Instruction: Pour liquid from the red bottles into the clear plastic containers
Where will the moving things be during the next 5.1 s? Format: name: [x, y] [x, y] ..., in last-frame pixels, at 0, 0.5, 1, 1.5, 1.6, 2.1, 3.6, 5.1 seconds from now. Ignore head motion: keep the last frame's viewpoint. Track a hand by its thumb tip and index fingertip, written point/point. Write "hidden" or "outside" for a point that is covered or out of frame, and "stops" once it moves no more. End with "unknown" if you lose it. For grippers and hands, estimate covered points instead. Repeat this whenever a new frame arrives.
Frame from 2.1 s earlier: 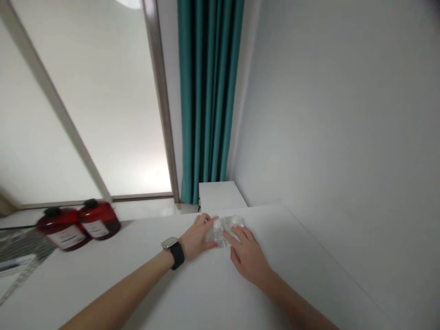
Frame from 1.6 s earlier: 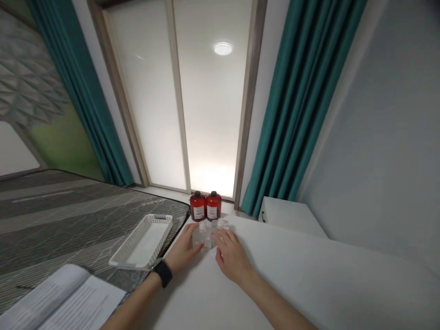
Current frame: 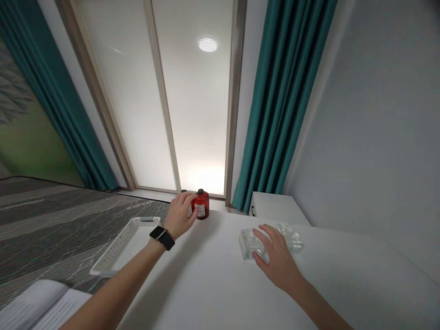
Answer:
red bottle with white label: [187, 205] [185, 207] [219, 237] [228, 240] [228, 240] [228, 240] [238, 250] [238, 248]
clear square plastic container: [252, 244] [254, 246] [265, 255] [254, 294] [251, 299] [254, 301] stops
black bottle cap: [184, 192] [184, 193] [219, 219] [229, 220] [229, 220] [229, 220] [240, 231] [241, 228]
clear pump head with tube: [253, 238] [255, 239] [267, 249] [259, 289] [257, 289] stops
left hand: [198, 208]/[199, 198] [189, 206]/[181, 195] [221, 242]/[216, 221] [243, 315]/[246, 275] outside/[248, 277] [225, 269]/[224, 253] [245, 256]/[240, 227] [244, 256]/[238, 224]
right hand: [258, 250]/[254, 233] [252, 250]/[247, 233] [265, 263]/[259, 241] [262, 310]/[257, 274] [257, 317]/[252, 283] [254, 256]/[246, 248] [239, 233]/[236, 235] [240, 230]/[235, 228]

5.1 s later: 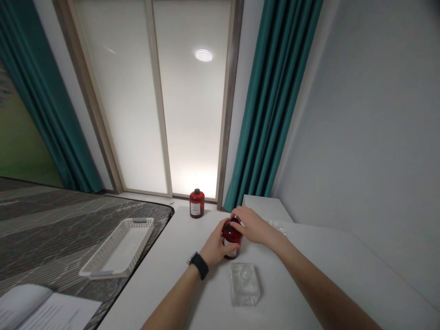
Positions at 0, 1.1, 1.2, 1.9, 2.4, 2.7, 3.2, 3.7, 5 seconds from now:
red bottle with white label: [232, 240] [229, 242] [228, 242] [211, 250] stops
clear square plastic container: [245, 284] [245, 284] [245, 284] [245, 284] [245, 284] [250, 281] [251, 279] [253, 281] [255, 281]
black bottle cap: [235, 220] [283, 261] [283, 260] [284, 265] stops
clear pump head with tube: [246, 274] [246, 274] [246, 274] [246, 274] [246, 274] [252, 272] [253, 269] [255, 269] [257, 270]
left hand: [237, 246]/[232, 219] [233, 247]/[228, 221] [232, 247]/[227, 222] [215, 256]/[210, 228] [230, 307]/[240, 268] [247, 302]/[244, 263] [255, 300]/[249, 268] [252, 301]/[250, 261] [253, 301]/[250, 264]
right hand: [234, 223]/[230, 222] [283, 264]/[282, 258] [283, 264]/[282, 260] [287, 259]/[283, 250] [286, 260]/[281, 255] [270, 268]/[263, 260] [251, 271]/[252, 269] [253, 275]/[253, 258] [267, 274]/[255, 250]

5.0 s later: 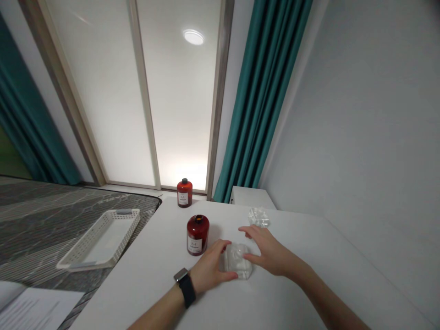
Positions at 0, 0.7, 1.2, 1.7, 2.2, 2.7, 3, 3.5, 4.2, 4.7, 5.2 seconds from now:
clear pump head with tube: [240, 252] [241, 251] [259, 241] [261, 246] [261, 248] [262, 250] [262, 251] [272, 249] [284, 259] stops
right hand: [248, 254]/[238, 234] [238, 257]/[235, 250] [254, 245]/[249, 240] [262, 247]/[259, 244] [261, 248]/[259, 246] [263, 251]/[261, 249] [262, 252]/[260, 250] [276, 247]/[275, 247] [282, 260]/[286, 261] stops

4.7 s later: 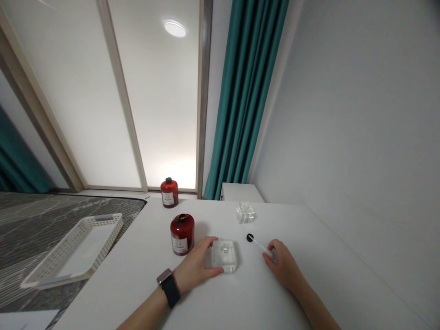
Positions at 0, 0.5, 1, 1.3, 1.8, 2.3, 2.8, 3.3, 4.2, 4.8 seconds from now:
red bottle with white label: [183, 235] [183, 235] [183, 235] [183, 235] [183, 235] [182, 235] [191, 230] [194, 244] stops
clear square plastic container: [224, 257] [224, 256] [225, 257] [225, 256] [224, 256] [224, 256] [226, 234] [224, 247] [226, 245] [228, 241]
left hand: [219, 270]/[220, 242] [219, 270]/[220, 242] [219, 269]/[220, 242] [220, 270]/[221, 242] [213, 273]/[215, 238] [187, 240]/[178, 216] [193, 243]/[188, 216] [196, 259]/[197, 226] stops
right hand: [267, 253]/[269, 252] [267, 253]/[269, 251] [267, 253]/[267, 243] [258, 257]/[253, 239] [228, 271]/[229, 240] [226, 268]/[226, 240] [226, 245]/[230, 218] [225, 258]/[228, 228] [229, 257]/[227, 227] [228, 252]/[225, 220]

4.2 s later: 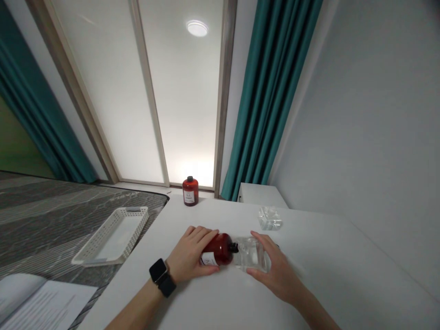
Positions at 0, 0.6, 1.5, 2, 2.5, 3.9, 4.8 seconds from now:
clear square plastic container: [250, 254] [253, 250] [252, 246] stops
right hand: [253, 268]/[251, 234] [252, 263]/[249, 226] [253, 261]/[247, 221] stops

